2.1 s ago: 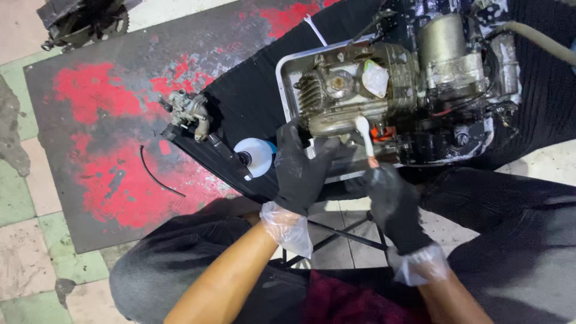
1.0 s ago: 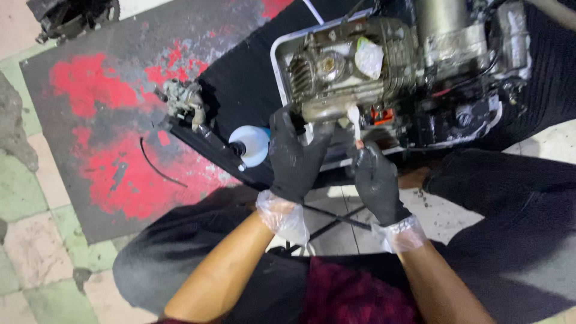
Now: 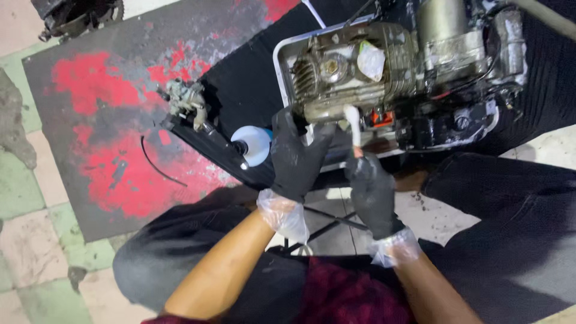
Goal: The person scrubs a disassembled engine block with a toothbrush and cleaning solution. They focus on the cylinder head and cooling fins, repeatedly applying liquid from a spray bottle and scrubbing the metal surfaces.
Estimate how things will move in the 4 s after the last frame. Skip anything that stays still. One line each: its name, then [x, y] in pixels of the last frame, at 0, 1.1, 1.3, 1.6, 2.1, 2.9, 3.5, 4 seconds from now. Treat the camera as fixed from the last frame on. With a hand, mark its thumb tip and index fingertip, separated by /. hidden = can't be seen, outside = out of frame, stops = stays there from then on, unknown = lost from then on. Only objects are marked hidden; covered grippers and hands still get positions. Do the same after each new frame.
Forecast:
white and orange toothbrush: [356, 145] [360, 138] [362, 141] [355, 138] [347, 138] [358, 127] [391, 127] [398, 99]
left hand: [330, 131]/[303, 112] [328, 129]/[302, 108] [328, 130]/[301, 108] [329, 129]/[304, 108] [327, 128]/[302, 108] [324, 123]/[310, 105] [356, 112]/[311, 66] [368, 109]/[332, 35]
right hand: [361, 167]/[353, 168] [357, 149]/[352, 147] [358, 150]/[353, 144] [353, 149]/[349, 144] [335, 155]/[334, 145] [350, 143]/[337, 160] [393, 149]/[384, 160] [405, 139]/[408, 143]

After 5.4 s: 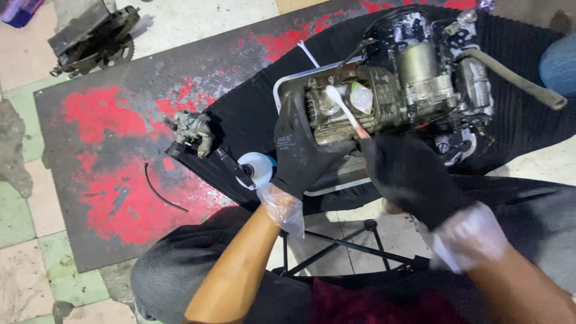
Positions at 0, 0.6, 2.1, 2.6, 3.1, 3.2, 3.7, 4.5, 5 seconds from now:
white and orange toothbrush: [356, 125] [363, 153] [366, 138] [361, 145] [349, 156] [341, 145] [365, 155] [380, 140] [386, 125]
spray bottle of blue cleaner: [255, 169] [255, 169] [285, 204] [277, 197] [267, 159] [261, 163] stops
left hand: [351, 145]/[301, 93] [342, 168]/[294, 123] [318, 150]/[307, 156] [281, 149]/[265, 132] [276, 161]/[245, 148] [293, 182]/[273, 173] [353, 150]/[299, 99] stops
right hand: [371, 163]/[378, 170] [383, 193]/[377, 173] [377, 163]/[376, 171] [374, 167]/[371, 178] [359, 172]/[359, 185] [358, 170]/[359, 179] [370, 178]/[372, 169] [391, 165]/[406, 176] [395, 136]/[404, 138]

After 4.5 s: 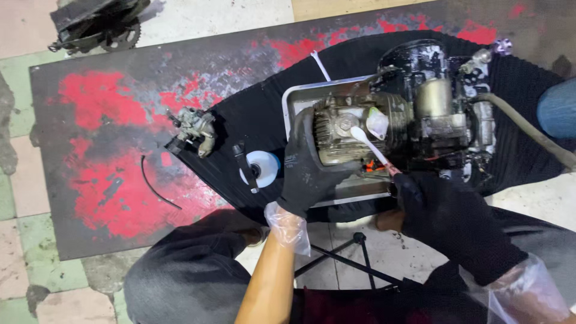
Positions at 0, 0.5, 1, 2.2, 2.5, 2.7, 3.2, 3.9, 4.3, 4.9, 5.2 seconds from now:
white and orange toothbrush: [386, 162] [393, 147] [368, 146] [377, 161] [364, 155] [365, 154] [371, 168] [372, 148] [380, 158] [390, 125] [396, 120]
right hand: [394, 188]/[407, 200] [401, 160]/[407, 161] [382, 212]/[393, 167] [391, 189]/[391, 205] [375, 194]/[373, 196] [374, 198]/[371, 193] [379, 190]/[379, 187] [380, 197]/[386, 184] [382, 205]/[390, 181] [414, 139]/[400, 133] [443, 133]/[427, 123]

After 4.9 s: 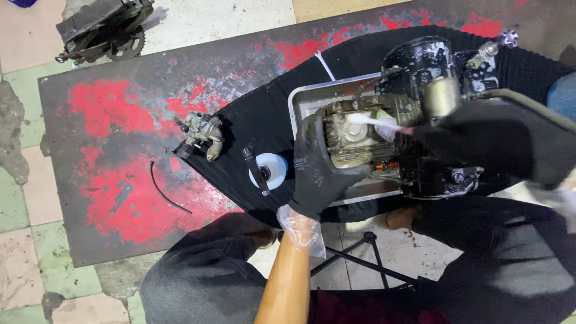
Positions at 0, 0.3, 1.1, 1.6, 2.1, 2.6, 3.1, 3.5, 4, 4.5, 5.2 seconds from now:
white and orange toothbrush: [398, 128] [402, 122] [386, 152] [379, 165] [367, 156] [372, 172] [333, 184] [321, 187] [315, 166] [311, 163] [309, 174]
left hand: [369, 169]/[324, 115] [370, 170]/[325, 116] [371, 170]/[323, 115] [369, 167]/[321, 115] [369, 167]/[321, 114] [371, 170]/[320, 113] [331, 200]/[333, 203] [320, 199]/[324, 206] [314, 182]/[316, 192] [310, 180]/[312, 192] [309, 182]/[321, 200]
right hand: [423, 141]/[408, 135] [450, 134]/[434, 124] [402, 188]/[412, 171] [388, 192]/[399, 193] [385, 196]/[394, 186] [382, 197]/[380, 198] [328, 215]/[322, 208] [371, 186]/[370, 166] [349, 132]/[348, 107] [350, 131]/[350, 105] [348, 132]/[344, 108]

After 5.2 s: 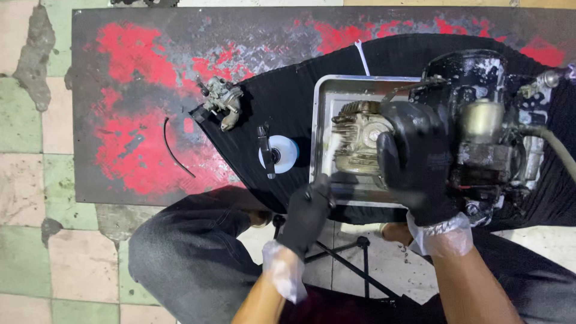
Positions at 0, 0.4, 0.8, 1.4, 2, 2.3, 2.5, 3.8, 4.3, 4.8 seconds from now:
white and orange toothbrush: [326, 171] [325, 172] [331, 164] [328, 162] [320, 159] [321, 157] [323, 158] [320, 159] [327, 141] [352, 155]
left hand: [324, 179]/[332, 200] [327, 181]/[340, 199] [327, 176]/[335, 184] [326, 171]/[340, 173] [322, 166]/[337, 171] [323, 162]/[331, 175] [324, 168]/[338, 172] [319, 166]/[306, 167] [313, 148]/[303, 140] [346, 164]/[331, 165]
right hand: [381, 138]/[385, 111] [382, 135]/[383, 109] [386, 131]/[389, 108] [385, 133]/[390, 106] [384, 135]/[389, 108] [386, 134]/[391, 108] [385, 138]/[390, 112] [394, 126]/[390, 103] [410, 127]/[408, 99] [418, 128]/[420, 97]

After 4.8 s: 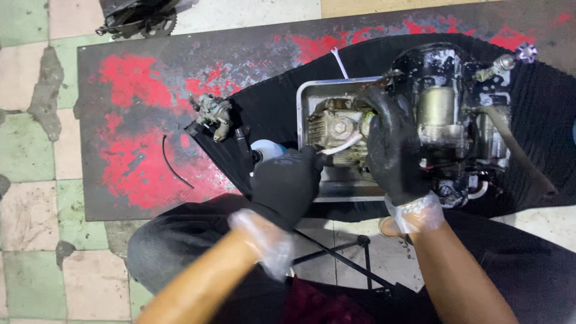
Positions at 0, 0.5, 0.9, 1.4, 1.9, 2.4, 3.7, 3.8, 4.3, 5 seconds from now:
white and orange toothbrush: [324, 152] [348, 163] [359, 156] [355, 163] [352, 173] [351, 168] [323, 113] [327, 109] [320, 125] [310, 150]
left hand: [319, 160]/[307, 163] [352, 168]/[346, 184] [359, 166]/[371, 192] [357, 170]/[368, 196] [355, 175]/[365, 199] [354, 177]/[360, 193] [319, 115]/[287, 117] [325, 112]/[299, 103] [348, 86]/[332, 89] [305, 149]/[286, 151]
right hand: [377, 120]/[373, 92] [380, 123]/[378, 94] [381, 127]/[381, 95] [384, 128]/[380, 94] [384, 130]/[381, 95] [383, 130]/[378, 98] [381, 126]/[377, 90] [381, 126]/[378, 90] [375, 127]/[376, 92] [382, 121]/[387, 86]

